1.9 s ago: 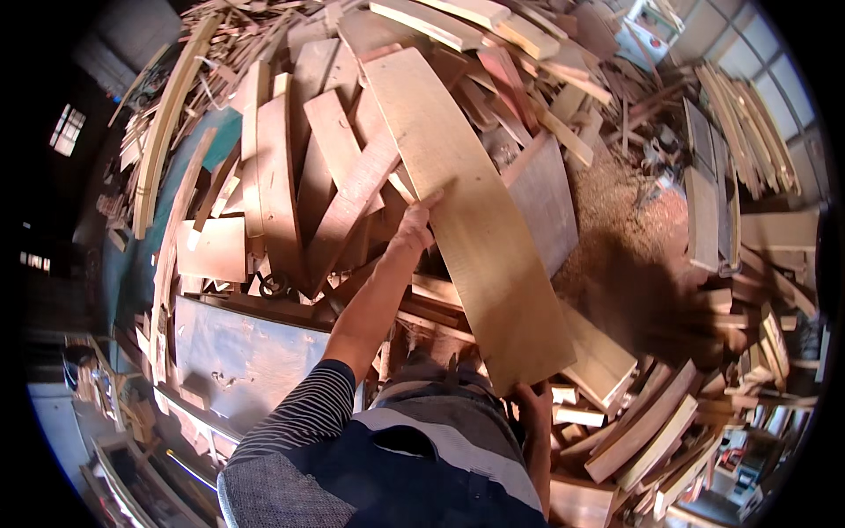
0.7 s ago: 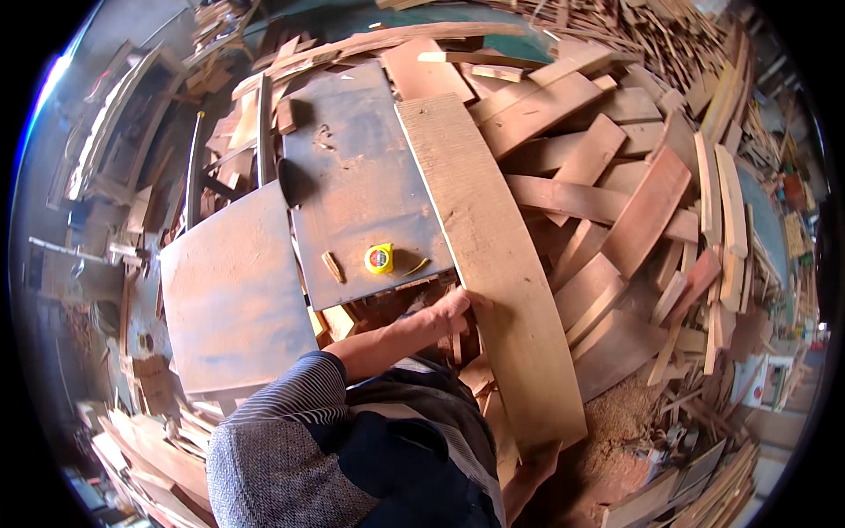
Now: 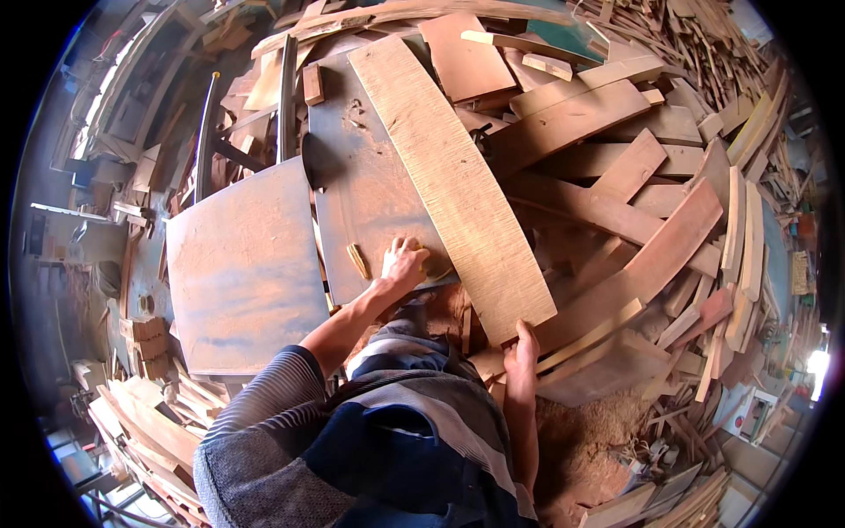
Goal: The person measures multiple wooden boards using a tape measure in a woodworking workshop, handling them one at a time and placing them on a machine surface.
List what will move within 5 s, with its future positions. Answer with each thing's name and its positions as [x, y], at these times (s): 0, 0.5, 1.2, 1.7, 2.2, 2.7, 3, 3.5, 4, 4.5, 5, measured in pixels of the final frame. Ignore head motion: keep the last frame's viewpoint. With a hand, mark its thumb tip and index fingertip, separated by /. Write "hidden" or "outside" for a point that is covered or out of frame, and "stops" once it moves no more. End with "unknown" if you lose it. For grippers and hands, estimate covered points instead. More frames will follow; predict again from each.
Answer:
yellow tape measure: [408, 260] [479, 305] [510, 388] [519, 396] [513, 463] [532, 346] [522, 296] [538, 349] [540, 344] [512, 361] [484, 377]
left hand: [424, 274]/[424, 254] [496, 300]/[489, 290] [520, 375]/[522, 378] [514, 395]/[513, 394] [445, 137]/[440, 141] [448, 208]/[436, 200] [458, 289]/[455, 293] [453, 308]/[450, 311] [451, 325]/[449, 327] [469, 318]/[462, 326] [465, 258]/[473, 263]
right hand: [519, 319]/[519, 315] [516, 327]/[528, 311] [495, 391]/[528, 368] [510, 400]/[524, 380] [507, 463]/[513, 452] [524, 348]/[533, 338] [514, 294]/[522, 288] [529, 349]/[541, 336] [528, 344]/[539, 332] [509, 352]/[508, 341] [494, 373]/[491, 360]

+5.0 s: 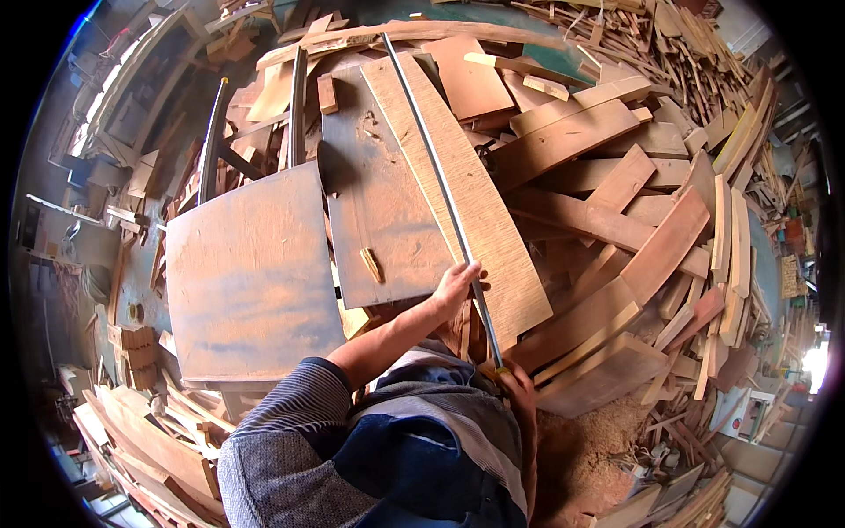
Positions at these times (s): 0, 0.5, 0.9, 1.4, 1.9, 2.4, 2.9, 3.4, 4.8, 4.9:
long light wooden board: [456, 191] [456, 191] [453, 194] [455, 191] [457, 183] [467, 177] [475, 171] [471, 173] [445, 174] [440, 167]
yellow tape measure: [499, 375] [491, 367] [460, 309] [419, 271] [402, 260] stops
left hand: [477, 262]/[483, 267] [487, 290]/[492, 298] [466, 282]/[472, 293] [439, 272]/[415, 249] [451, 235]/[444, 228] [499, 234]/[473, 211] [513, 232]/[486, 205] [505, 234]/[475, 205] [477, 227]/[464, 198] [470, 220]/[456, 195]
right hand: [506, 372]/[501, 362] [500, 370]/[493, 363] [515, 335]/[517, 327] [524, 322]/[518, 323] [510, 338]/[498, 337] [517, 352]/[507, 359] [536, 345]/[532, 345] [523, 350]/[517, 346] [493, 342]/[488, 332] [491, 337]/[488, 322]

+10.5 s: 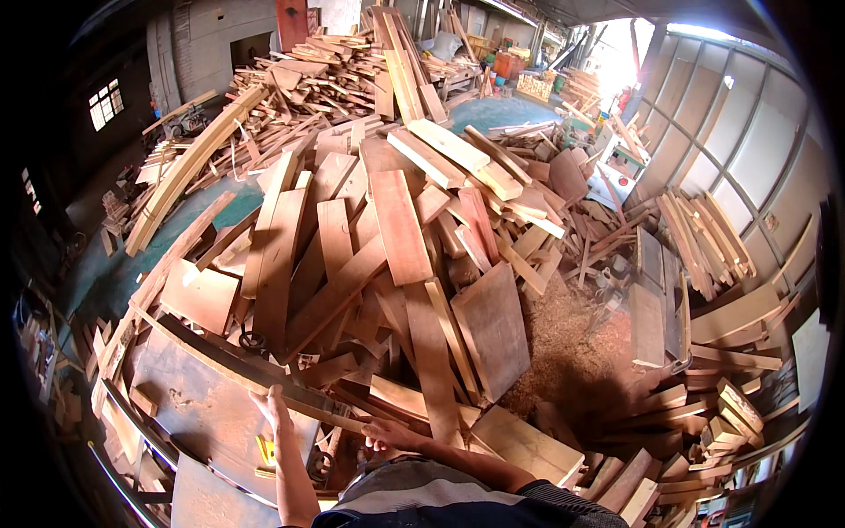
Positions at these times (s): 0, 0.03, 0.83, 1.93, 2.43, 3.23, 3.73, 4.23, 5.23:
left hand: [277, 387]/[252, 388] [277, 387]/[251, 388] [277, 388]/[252, 389] [275, 387]/[254, 383] [281, 388]/[261, 385] [286, 383]/[269, 381] [283, 386]/[266, 385] [278, 385]/[253, 382] [278, 388]/[257, 381]
right hand: [364, 428]/[358, 421] [364, 428]/[357, 422] [364, 428]/[358, 425] [365, 430]/[358, 422] [376, 428]/[377, 439] [378, 423]/[378, 436] [375, 427]/[376, 440] [371, 429]/[364, 430] [367, 429]/[358, 422]

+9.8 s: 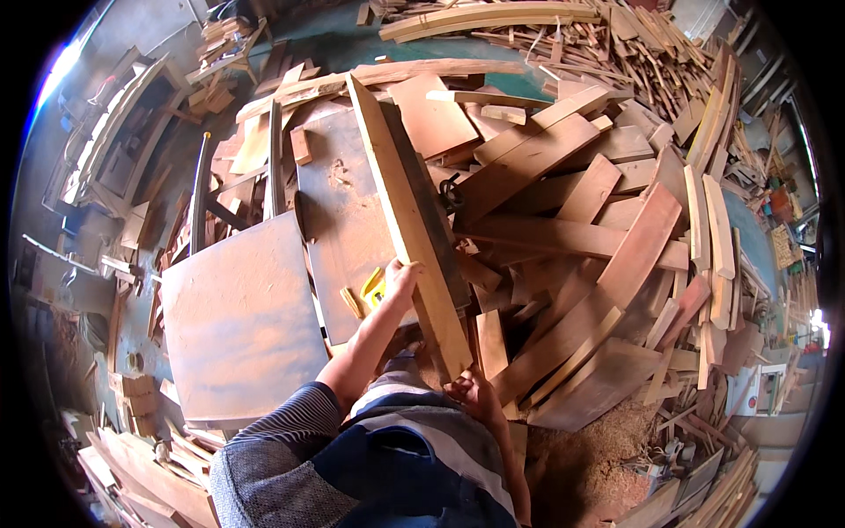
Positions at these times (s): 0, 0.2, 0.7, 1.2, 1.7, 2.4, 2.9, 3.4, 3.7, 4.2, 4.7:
long light wooden board: [409, 222] [408, 228] [427, 249] [421, 247] [429, 258] [436, 271] stops
yellow tape measure: [378, 293] [378, 293] [378, 293] [378, 293] [378, 293] [440, 385] [430, 392] [420, 399] [419, 396] [420, 396] [425, 368]
left hand: [422, 265]/[420, 258] [413, 272]/[414, 267] [441, 306]/[442, 307] [450, 349]/[451, 355] [439, 355]/[433, 347] [458, 382]/[461, 352] [440, 404]/[454, 387] [437, 388]/[444, 391] [429, 389]/[443, 389] [437, 386]/[441, 388] [438, 340]/[441, 351]
right hand: [477, 366]/[462, 377] [468, 369]/[455, 382] [502, 381]/[490, 378] [492, 377]/[483, 375] [489, 400]/[482, 402] [484, 383]/[474, 382] [489, 367]/[488, 361] [515, 336]/[519, 330] [514, 336]/[519, 333] [514, 336]/[518, 331] [515, 411]/[515, 408]

